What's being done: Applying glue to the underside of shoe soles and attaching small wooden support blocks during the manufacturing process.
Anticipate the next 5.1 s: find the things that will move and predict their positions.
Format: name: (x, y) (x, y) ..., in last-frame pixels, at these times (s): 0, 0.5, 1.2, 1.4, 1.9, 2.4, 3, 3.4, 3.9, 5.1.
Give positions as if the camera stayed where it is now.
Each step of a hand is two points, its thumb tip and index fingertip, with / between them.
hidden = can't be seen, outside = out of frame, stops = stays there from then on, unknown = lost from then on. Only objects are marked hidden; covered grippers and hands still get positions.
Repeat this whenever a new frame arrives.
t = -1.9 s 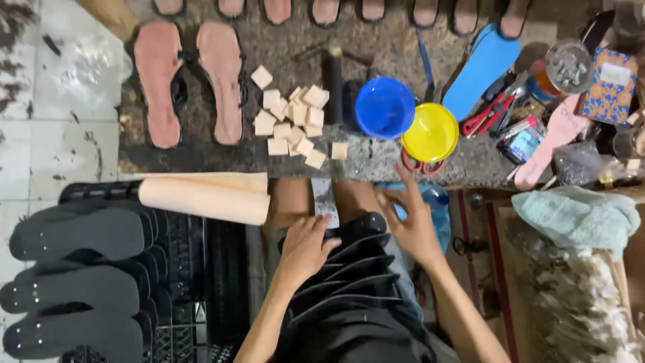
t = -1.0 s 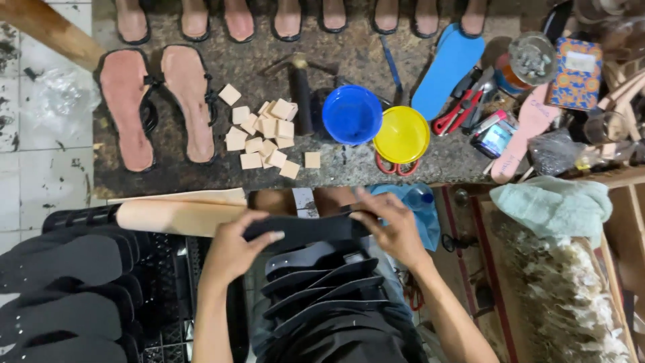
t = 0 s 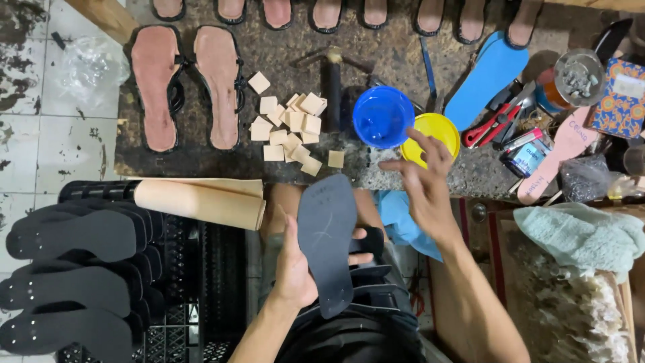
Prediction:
black shoe sole: (329, 242) (332, 257) (334, 270) (326, 268) (327, 269) (337, 262) (329, 268) (321, 254) (324, 262) (335, 242)
left hand: (287, 214)/(347, 207) (308, 268)/(322, 229) (318, 273)/(326, 236) (251, 291)/(315, 244) (248, 265)/(322, 226) (338, 294)/(322, 220) (288, 310)/(326, 227) (267, 240)/(296, 221) (258, 296)/(323, 235) (267, 278)/(333, 225)
right hand: (406, 167)/(380, 169) (335, 318)/(341, 232) (339, 313)/(325, 247) (332, 316)/(326, 239) (335, 310)/(304, 263) (361, 234)/(399, 170) (322, 348)/(314, 253) (369, 314)/(321, 246) (327, 323)/(320, 228) (338, 328)/(329, 242)

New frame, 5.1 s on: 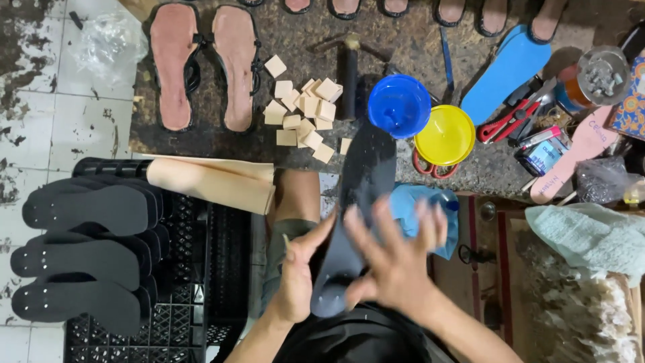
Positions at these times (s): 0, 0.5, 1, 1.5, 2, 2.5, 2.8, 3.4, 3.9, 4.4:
black shoe sole: (355, 220) (368, 229) (362, 206) (356, 207) (354, 201) (342, 210) (346, 216) (352, 222) (343, 259) (316, 269)
left hand: (288, 249)/(352, 205) (298, 259)/(364, 219) (277, 237)/(345, 203) (266, 236)/(345, 202) (261, 227)/(345, 189) (280, 208)/(325, 204) (280, 210)/(335, 213) (321, 295)/(324, 210) (312, 236)/(329, 185) (304, 203)/(325, 189)
right hand: (352, 306)/(347, 222) (380, 289)/(360, 220) (355, 303)/(348, 223) (344, 327)/(338, 252) (344, 336)/(333, 260) (389, 303)/(341, 265) (349, 322)/(326, 256) (382, 285)/(342, 234) (343, 313)/(325, 222) (376, 157)/(383, 116)

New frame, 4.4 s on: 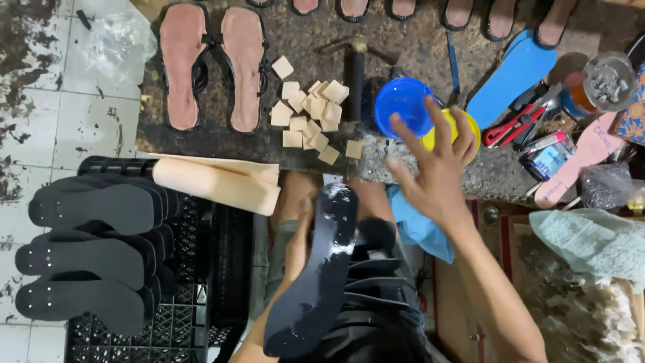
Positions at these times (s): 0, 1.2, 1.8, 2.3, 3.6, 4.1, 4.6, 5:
black shoe sole: (322, 270) (337, 282) (329, 277) (324, 273) (285, 267) (293, 266) (308, 281) (316, 281)
small square wooden block: (329, 155) (329, 155) (329, 155) (329, 155) (325, 158) (343, 204) (334, 220) (348, 225)
left hand: (311, 204)/(332, 190) (338, 231)/(354, 198) (326, 222)/(348, 193) (323, 217)/(339, 184) (310, 228)/(304, 186) (315, 238)/(293, 198) (305, 226)/(324, 201) (313, 230)/(326, 208)
right hand: (385, 159)/(391, 118) (365, 291)/(365, 215) (384, 282)/(379, 208) (341, 312)/(347, 228) (327, 165)/(329, 130) (361, 209)/(376, 157) (347, 217)/(367, 167) (346, 220)/(361, 169)

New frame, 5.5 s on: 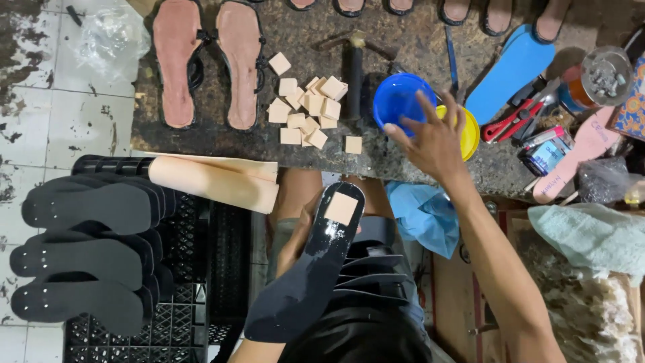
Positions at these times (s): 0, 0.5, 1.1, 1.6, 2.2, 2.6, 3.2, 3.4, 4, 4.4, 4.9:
black shoe sole: (312, 264) (322, 266) (320, 265) (316, 239) (338, 241) (341, 251) (338, 235) (333, 230) (341, 227) (335, 216) (331, 216)
small square wooden block: (341, 209) (353, 209) (349, 207) (331, 173) (361, 162) (372, 178) (355, 158) (346, 152) (355, 147) (338, 136) (331, 138)
left hand: (305, 213)/(332, 189) (316, 217)/(338, 188) (314, 213)/(336, 188) (306, 214)/(329, 192) (331, 224)/(332, 192) (335, 234)/(344, 196) (322, 219)/(339, 178) (318, 216)/(337, 172) (323, 208)/(352, 177) (308, 191)/(359, 169) (316, 188)/(341, 158)
right hand: (390, 129)/(399, 119) (376, 260)/(353, 208) (353, 260)/(343, 213) (382, 134)/(403, 113) (359, 297)/(342, 215) (356, 304)/(353, 206) (332, 336)/(333, 239) (331, 348)/(329, 257) (337, 335)/(333, 244) (330, 357)/(314, 270) (335, 356)/(309, 278)

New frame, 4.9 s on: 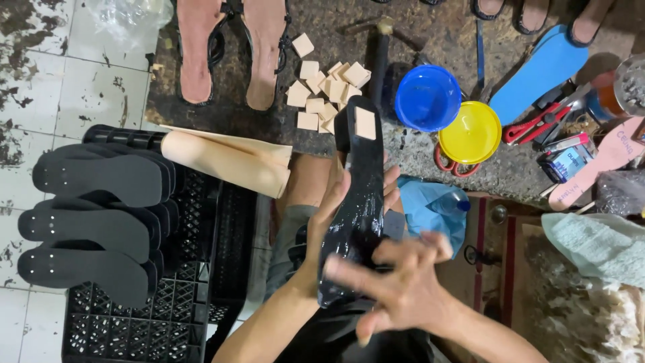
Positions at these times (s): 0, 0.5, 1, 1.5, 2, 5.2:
black shoe sole: (358, 205) (354, 201) (355, 194) (346, 199) (353, 235) hidden
small square wooden block: (365, 124) (356, 125) (373, 113) (365, 122) (398, 163) hidden
black shoe sole: (387, 224) (387, 224) (387, 224) (387, 224) hidden (395, 257)
left hand: (346, 174)/(372, 146) (341, 162)/(379, 148) (341, 161)/(391, 149) (330, 177)/(378, 160) (346, 204)/(364, 174) (382, 265)/(375, 258)
right hand: (352, 347)/(331, 266) (344, 357)/(328, 277) (347, 335)/(336, 253) (328, 336)/(331, 247) (361, 291)/(367, 198) (439, 271)/(447, 215)

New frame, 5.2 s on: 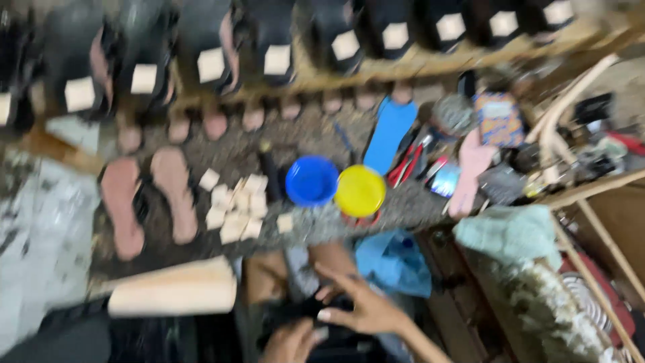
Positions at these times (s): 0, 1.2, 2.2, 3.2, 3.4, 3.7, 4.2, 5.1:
black shoe sole: (307, 315) (246, 307) (278, 310) (272, 309) (263, 306) (275, 299) (270, 309) (247, 299)
left hand: (312, 327)/(309, 323) (208, 290)/(261, 265) (253, 329)/(266, 291) (210, 323)/(279, 277) (196, 301)/(266, 257) (272, 358)/(280, 277) outside/(277, 273) (226, 308)/(244, 270)
right hand: (323, 311)/(318, 264) (299, 213)/(307, 195) (263, 347)/(268, 264) (263, 356)/(255, 284) (281, 305)/(282, 274) (295, 276)/(308, 218) (282, 332)/(267, 263) (295, 205)/(304, 188)

